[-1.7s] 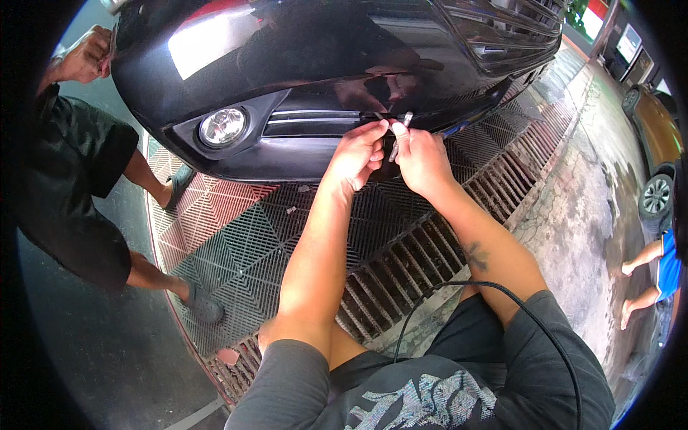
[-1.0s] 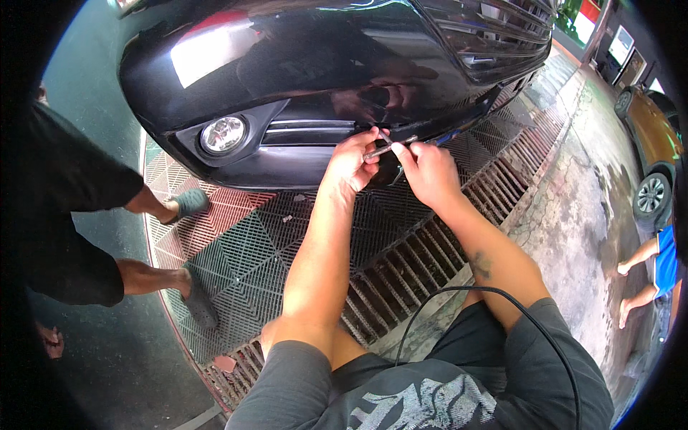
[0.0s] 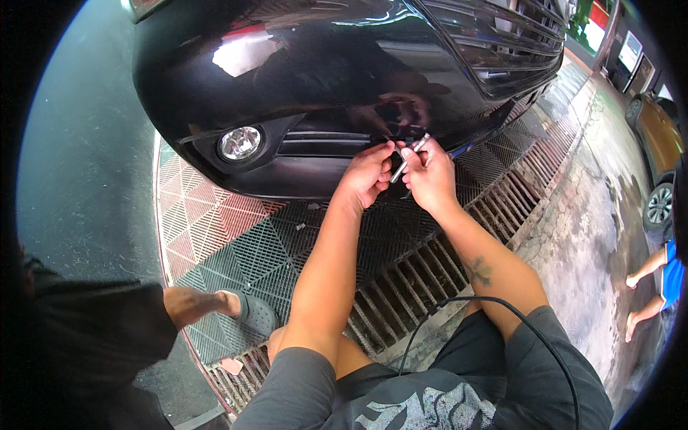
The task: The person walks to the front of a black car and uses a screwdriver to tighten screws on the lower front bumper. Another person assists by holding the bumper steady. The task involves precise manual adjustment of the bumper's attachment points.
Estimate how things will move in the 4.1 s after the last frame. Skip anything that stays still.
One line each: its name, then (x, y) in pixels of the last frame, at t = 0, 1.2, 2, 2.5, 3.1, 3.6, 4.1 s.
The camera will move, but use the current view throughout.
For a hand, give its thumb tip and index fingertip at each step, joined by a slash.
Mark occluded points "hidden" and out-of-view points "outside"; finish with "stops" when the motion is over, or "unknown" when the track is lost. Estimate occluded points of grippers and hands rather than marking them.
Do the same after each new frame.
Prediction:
metal T-handle socket driver: (409, 159) (399, 151) (403, 161) (404, 147) (405, 161) (395, 160) (403, 162)
left hand: (391, 145)/(399, 147) (387, 142)/(387, 153) (396, 142)/(401, 150) (397, 141)/(395, 150) (390, 144)/(399, 149) (386, 140)/(391, 150) (393, 142)/(389, 152)
right hand: (407, 151)/(408, 152) (398, 158)/(405, 158) (410, 162)/(428, 175) (404, 158)/(415, 156) (404, 154)/(396, 161) (406, 174)/(414, 155) (402, 153)/(410, 154)

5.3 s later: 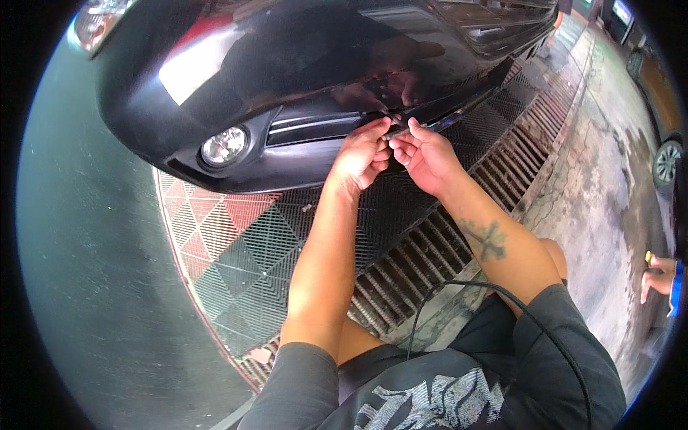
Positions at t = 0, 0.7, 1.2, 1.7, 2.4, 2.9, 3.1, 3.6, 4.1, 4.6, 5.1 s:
metal T-handle socket driver: (399, 133) (378, 134) (381, 118) (378, 120) (393, 134) (385, 124) (391, 120) (383, 130) (398, 128) (386, 117) (392, 121)
left hand: (384, 121)/(394, 123) (356, 113)/(375, 116) (319, 129)/(331, 135) (362, 111)/(364, 122) (366, 111)/(374, 117) (366, 112)/(374, 118) (364, 111)/(370, 119) (367, 110)/(375, 118) (368, 107)/(372, 115) (364, 110)/(365, 120) (367, 110)/(372, 116)
right hand: (413, 118)/(402, 127) (370, 145)/(387, 126) (383, 113)/(384, 122) (413, 109)/(380, 115) (401, 140)/(414, 127) (395, 136)/(404, 137) (395, 132)/(402, 133) (390, 121)/(386, 126) (385, 144)/(398, 124) (392, 123)/(395, 124) (407, 115)/(407, 117)

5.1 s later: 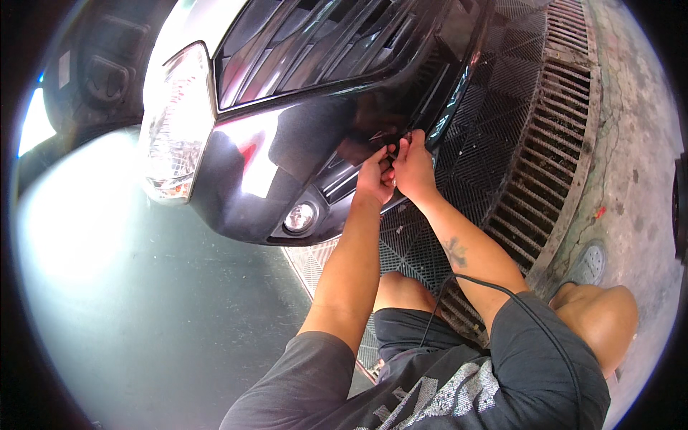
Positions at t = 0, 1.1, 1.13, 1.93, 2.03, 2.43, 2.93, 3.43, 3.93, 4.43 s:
metal T-handle socket driver: (396, 150) (386, 160) (387, 159) (392, 161) (400, 156) (388, 164) (388, 151) (386, 151) (392, 142) (392, 144)
right hand: (403, 140)/(408, 139) (395, 165)/(398, 158) (395, 163)/(399, 157) (411, 145)/(400, 151) (415, 148)/(414, 150) (390, 171)/(392, 155) (389, 155)/(397, 152) (388, 153)/(398, 153) (395, 140)/(400, 145) (397, 138)/(401, 144)

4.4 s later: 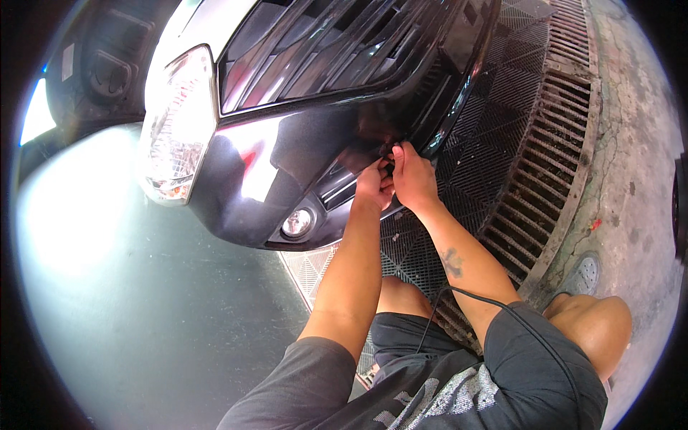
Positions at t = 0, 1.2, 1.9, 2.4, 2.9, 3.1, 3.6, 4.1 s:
metal T-handle socket driver: (392, 153) (396, 159) (402, 156) (400, 166) (399, 162) (410, 163) (516, 148) (545, 137)
left hand: (380, 155)/(385, 161) (380, 155)/(388, 158) (376, 153)/(385, 157) (376, 153)/(385, 158) (376, 151)/(383, 160) (382, 148)/(388, 158) (390, 162)/(375, 180) (387, 145)/(374, 169)
right hand: (397, 147)/(401, 153) (405, 144)/(403, 155) (390, 142)/(393, 158) (398, 138)/(395, 157) (393, 146)/(391, 156) (405, 149)/(402, 158) (519, 126)/(510, 135) (561, 129)/(551, 127)

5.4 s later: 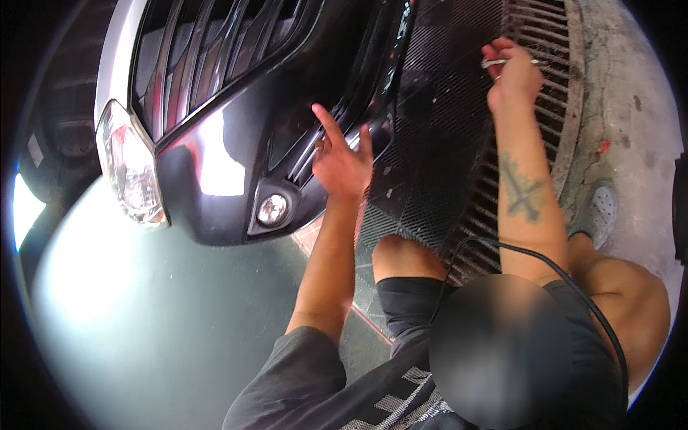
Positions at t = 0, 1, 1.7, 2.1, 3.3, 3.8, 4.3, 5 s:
metal T-handle socket driver: (510, 62) (504, 71) (431, 122) (368, 141) (348, 118) (346, 112) (348, 125) (352, 114)
left hand: (362, 127)/(311, 107) (473, 120)/(463, 89) (349, 147)/(359, 143) (332, 126)/(347, 120) (325, 122)/(341, 123) (323, 121)/(334, 122) stops
right hand: (505, 51)/(500, 39) (496, 39)/(500, 11) (416, 115)/(416, 107) (360, 144)/(360, 136) (349, 128)/(346, 124) (338, 115)/(340, 123) (342, 99)/(338, 116) (343, 110)/(346, 108)

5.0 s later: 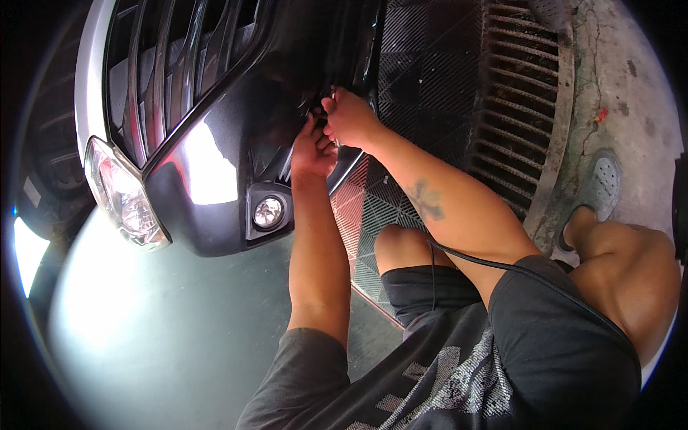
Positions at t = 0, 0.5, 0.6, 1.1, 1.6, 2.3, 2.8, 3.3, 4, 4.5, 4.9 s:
metal T-handle socket driver: (333, 107) (328, 102) (328, 100) (331, 102) (327, 106) (335, 119) (334, 113) (332, 119) (384, 127) (558, 210) (526, 399)
left hand: (308, 115)/(317, 114) (307, 116)/(318, 117) (308, 117)/(318, 117) (309, 115)/(317, 112) (309, 115)/(317, 115) (308, 113)/(318, 112) (308, 113)/(318, 111) (308, 114)/(318, 117) (324, 109)/(333, 105) (337, 106)/(337, 91) (339, 116)/(333, 93)
right hand: (323, 105)/(326, 102) (324, 108)/(328, 101) (323, 109)/(329, 103) (326, 108)/(333, 104) (324, 111)/(332, 109) (328, 106)/(333, 105) (325, 109)/(329, 110) (324, 102)/(325, 103) (377, 110)/(380, 113) (573, 133)/(558, 166) unknown

